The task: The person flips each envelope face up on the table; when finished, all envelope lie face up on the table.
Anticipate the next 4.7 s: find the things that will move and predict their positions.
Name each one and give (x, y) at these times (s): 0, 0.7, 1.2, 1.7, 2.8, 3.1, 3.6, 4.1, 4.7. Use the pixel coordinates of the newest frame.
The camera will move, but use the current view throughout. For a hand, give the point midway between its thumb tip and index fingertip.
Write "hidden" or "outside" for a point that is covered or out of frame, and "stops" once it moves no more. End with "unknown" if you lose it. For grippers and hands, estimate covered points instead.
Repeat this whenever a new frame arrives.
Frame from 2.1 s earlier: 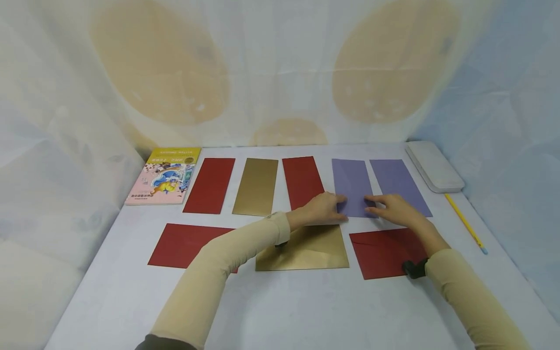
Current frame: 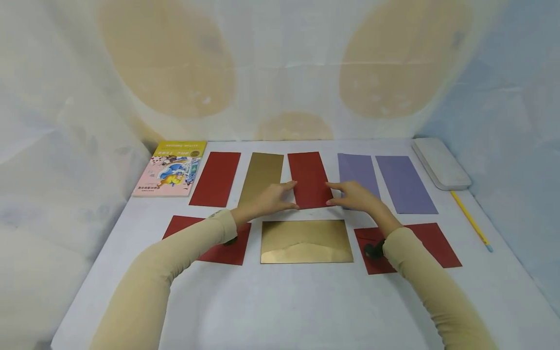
red envelope: (310, 179) (310, 179) (311, 179) (315, 176) (297, 177) (300, 178) (310, 182) (315, 182) (315, 182)
left hand: (300, 195) (304, 195) (306, 197) (311, 196) (294, 186) (295, 190) (302, 196) (305, 198) (307, 202)
right hand: (327, 193) (324, 190) (324, 188) (329, 180) (314, 194) (315, 201) (323, 201) (328, 202) (328, 207)

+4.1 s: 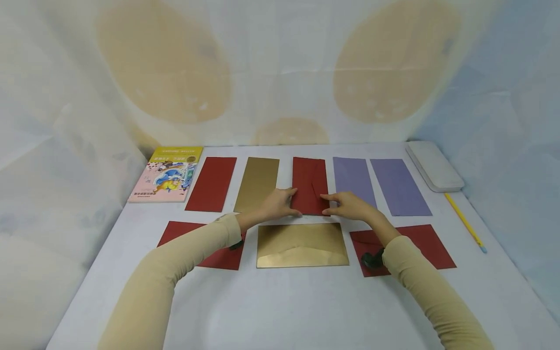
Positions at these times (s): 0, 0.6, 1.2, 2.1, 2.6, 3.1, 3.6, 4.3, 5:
left hand: (301, 201) (302, 206) (282, 205) (238, 197) (242, 201) (246, 202) (248, 204) (250, 204) (257, 202)
right hand: (323, 205) (323, 210) (311, 200) (273, 198) (272, 201) (270, 203) (268, 203) (269, 199) (271, 189)

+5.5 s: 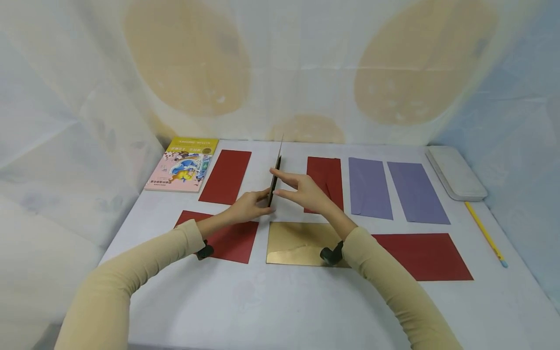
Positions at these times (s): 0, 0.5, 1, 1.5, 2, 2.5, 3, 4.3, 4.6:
gold envelope: (277, 173) (262, 174) (264, 176) (276, 178) (276, 181) stops
left hand: (274, 198) (262, 187) (256, 187) (265, 189) (263, 195) (265, 200) (268, 202) (223, 194) (222, 189)
right hand: (274, 181) (270, 181) (280, 203) (285, 205) (287, 205) (289, 206) (289, 206) (243, 194) (236, 193)

